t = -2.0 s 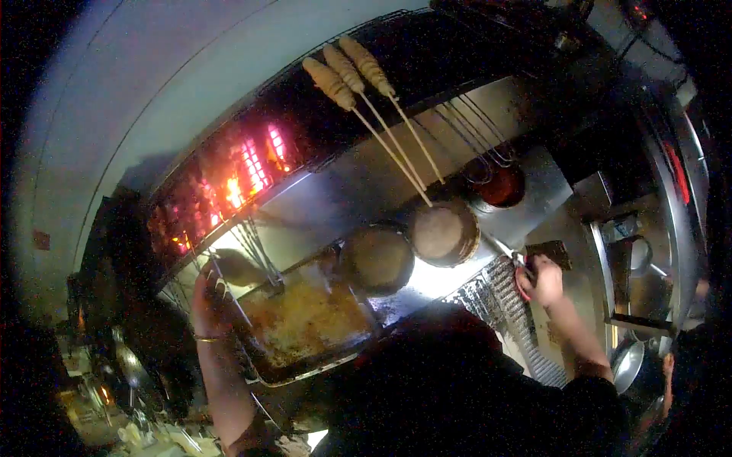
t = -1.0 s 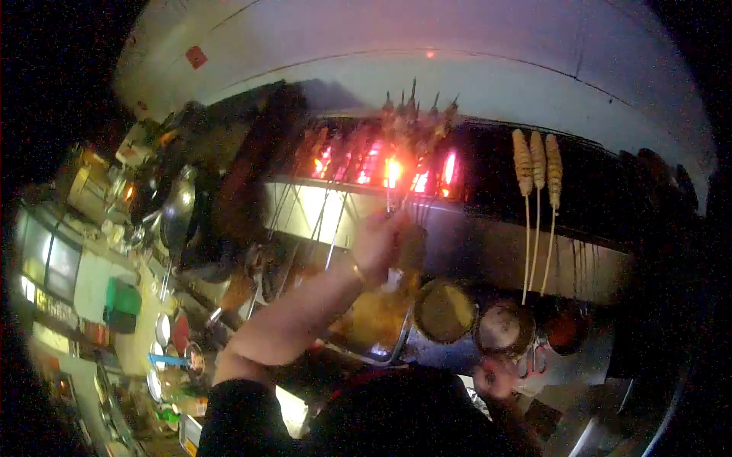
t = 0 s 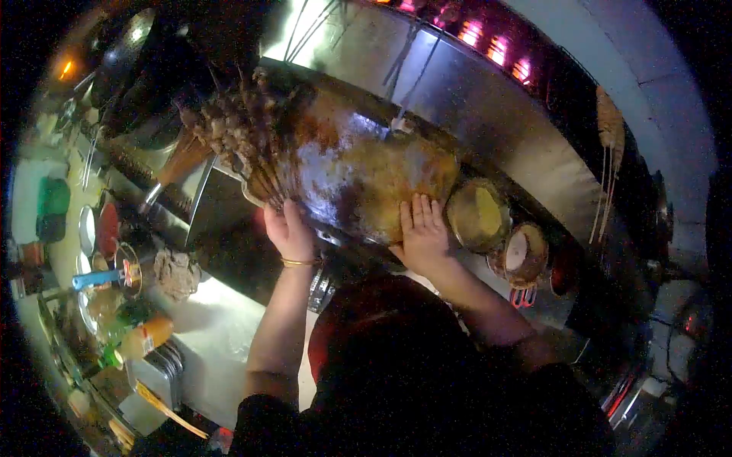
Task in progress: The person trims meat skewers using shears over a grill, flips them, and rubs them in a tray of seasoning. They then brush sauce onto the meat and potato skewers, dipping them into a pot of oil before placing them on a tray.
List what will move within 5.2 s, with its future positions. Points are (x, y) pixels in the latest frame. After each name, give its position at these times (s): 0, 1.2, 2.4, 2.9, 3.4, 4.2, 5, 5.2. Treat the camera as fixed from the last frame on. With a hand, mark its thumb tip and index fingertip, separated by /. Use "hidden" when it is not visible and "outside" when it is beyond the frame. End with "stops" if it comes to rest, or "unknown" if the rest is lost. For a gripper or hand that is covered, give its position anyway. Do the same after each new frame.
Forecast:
large bunch of meat skewers: (240, 128) (246, 122) (362, 187) (376, 190) (383, 197) (396, 210) (372, 211) (375, 206)
steel pot of dark sauce: hidden hidden hidden (697, 249) (702, 239) hidden (195, 366) (195, 366)
left hand: (289, 200)/(287, 197) (286, 197)/(287, 194) (346, 274)/(348, 271) (359, 269)/(350, 269) unknown
right hand: (395, 244)/(407, 204) (381, 270)/(389, 256) (427, 174)/(431, 143) (684, 250)/(688, 247) unknown

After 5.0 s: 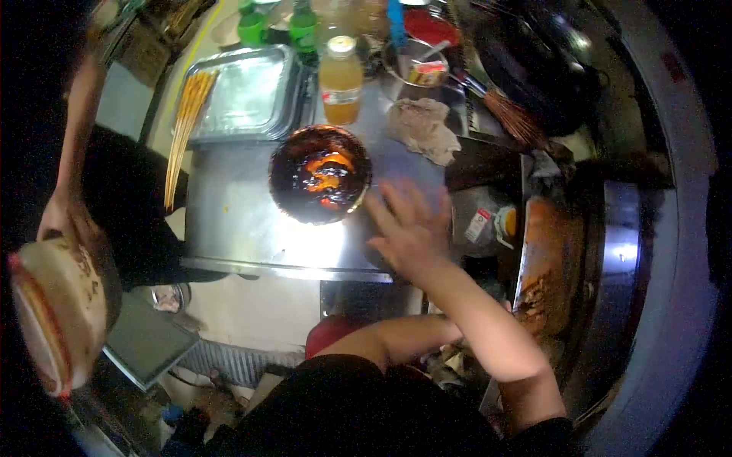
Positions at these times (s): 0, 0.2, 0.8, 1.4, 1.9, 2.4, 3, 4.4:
large bunch of meat skewers: (535, 299) (541, 300) (560, 301) (553, 243) (551, 242) (552, 293) (558, 263) (639, 310)
left hand: (494, 335)/(497, 325) (497, 333)/(496, 327) (531, 337)/(531, 333) (525, 275)/(518, 286) (523, 276)/(517, 285) (526, 318)/(528, 318) (518, 311)/(517, 308) (642, 319)/(647, 310)
right hand: (383, 243)/(379, 204) (517, 289)/(542, 263) (538, 389)/(550, 381) (548, 307)/(570, 303) (510, 347)/(519, 334) (584, 307)/(582, 299) (582, 323)/(600, 308) (556, 398)/(559, 390)

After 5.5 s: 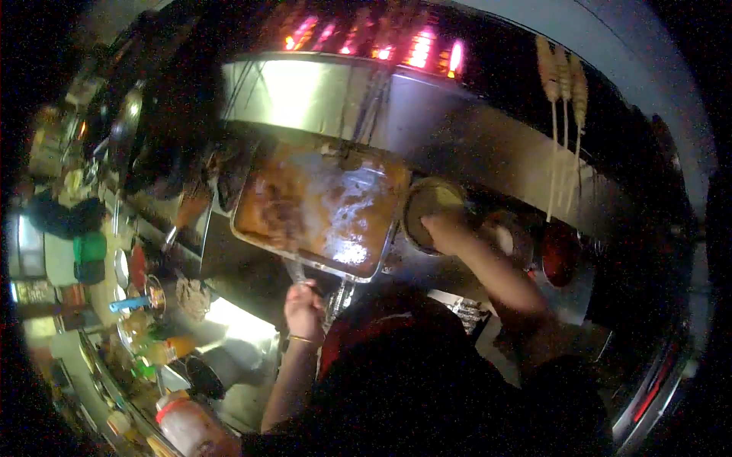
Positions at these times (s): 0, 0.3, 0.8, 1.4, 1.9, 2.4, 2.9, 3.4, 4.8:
bunch of dark meat skewers: (278, 215) (343, 211) (357, 210) (358, 208) (372, 201) (369, 205) (362, 208) (362, 204) (235, 205)
left hand: (307, 285)/(310, 282) (341, 291)/(343, 282) (348, 290)/(349, 276) (337, 288)/(340, 283) (341, 280)/(343, 281) (348, 279)/(347, 273) (345, 288)/(342, 270) (334, 285)/(342, 280) (275, 286)/(266, 278)
right hand: (434, 232)/(430, 222) (409, 215)/(408, 218) (367, 180)/(363, 176) (370, 197)/(366, 167) (553, 253)/(555, 250) (560, 246)/(561, 243) (399, 189)/(396, 185) (388, 188)/(382, 180) (349, 100)/(400, 70)

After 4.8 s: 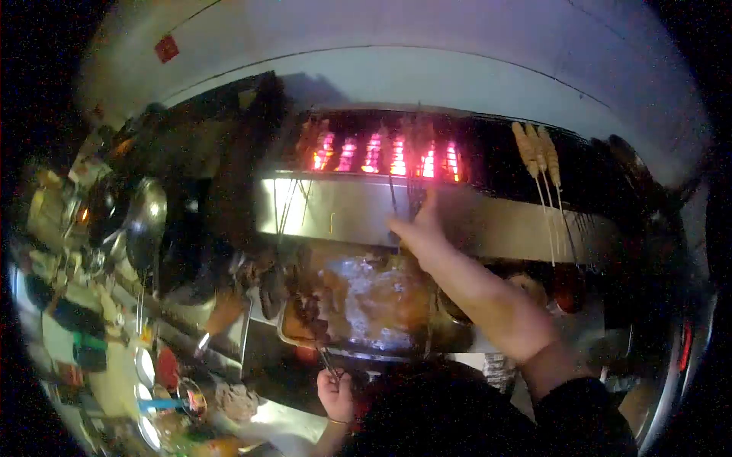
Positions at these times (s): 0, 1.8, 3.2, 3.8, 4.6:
bunch of dark meat skewers: (307, 311) (421, 171) (625, 159) (636, 165) (429, 140)
left hand: (350, 376)/(341, 370) (438, 260)/(432, 253) (627, 176)/(626, 180) (639, 187)/(636, 189) (442, 192)/(445, 189)
right hand: (396, 215)/(428, 186) (654, 205)/(655, 201) (682, 136)/(680, 137) (690, 146)/(688, 144) (645, 203)/(649, 189)

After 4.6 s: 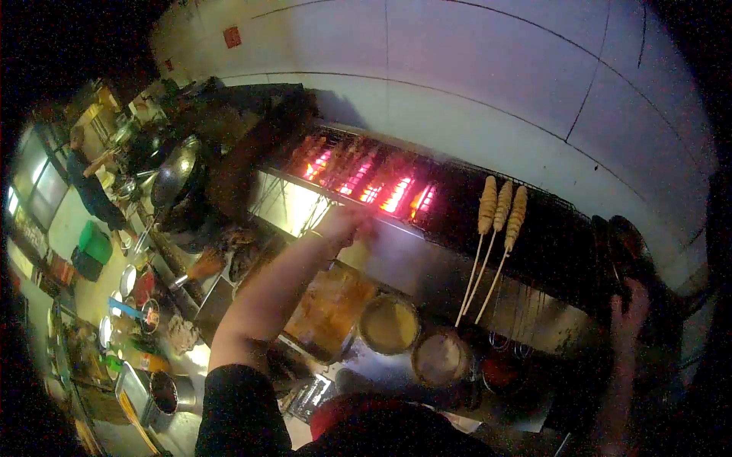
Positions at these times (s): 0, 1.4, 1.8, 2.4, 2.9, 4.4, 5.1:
large bunch of meat skewers: (357, 162) (332, 159) (332, 157) stops
left hand: (367, 217)/(374, 217) (310, 197)/(322, 203) (290, 204)/(309, 211) (275, 293)/(285, 296) (264, 294)/(272, 296) (283, 203)/(268, 184) (276, 190)/(291, 186)
right hand: (619, 296)/(631, 281) (436, 359)/(449, 346) (351, 252)/(368, 248) (394, 232)/(403, 218) (343, 215)/(339, 207) (450, 355)/(446, 350) (412, 367)/(412, 362)

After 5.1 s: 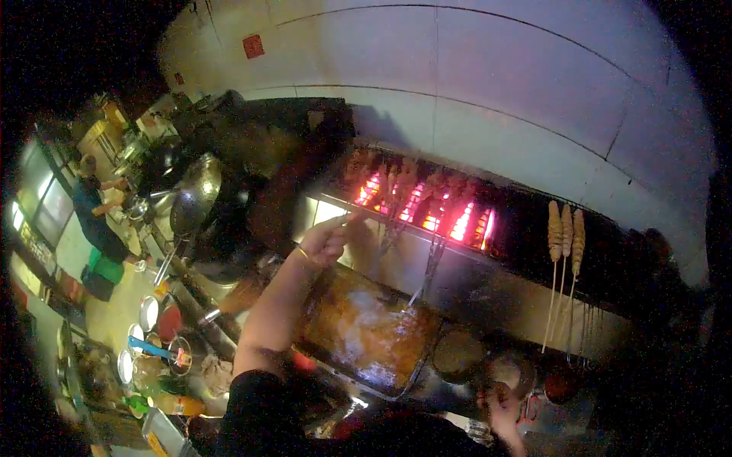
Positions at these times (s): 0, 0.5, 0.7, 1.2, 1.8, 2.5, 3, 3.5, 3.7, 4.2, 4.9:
bunch of dark meat skewers: (454, 194) (454, 194) (454, 194) (454, 194) (454, 194) (454, 194) (451, 191) (468, 193) (474, 183) (463, 185) (445, 187)
left hand: (341, 222)/(356, 217) (343, 219)/(350, 221) (330, 223)/(339, 223) (379, 247)/(365, 229) (387, 245)/(375, 230) (400, 232)/(411, 229) (392, 230)/(404, 232) (399, 230)/(402, 236) (397, 228)/(401, 236) (401, 231)/(408, 236) (389, 229)/(401, 232)
right hand: (493, 393)/(490, 389) (474, 389)/(474, 384) (479, 388)/(479, 382) (501, 384)/(496, 375) (505, 389)/(503, 379) (479, 367)/(477, 359) (428, 255)/(430, 250) (476, 253)/(481, 234) (478, 246)/(478, 235) (442, 244)/(434, 238) (472, 316)/(472, 307)

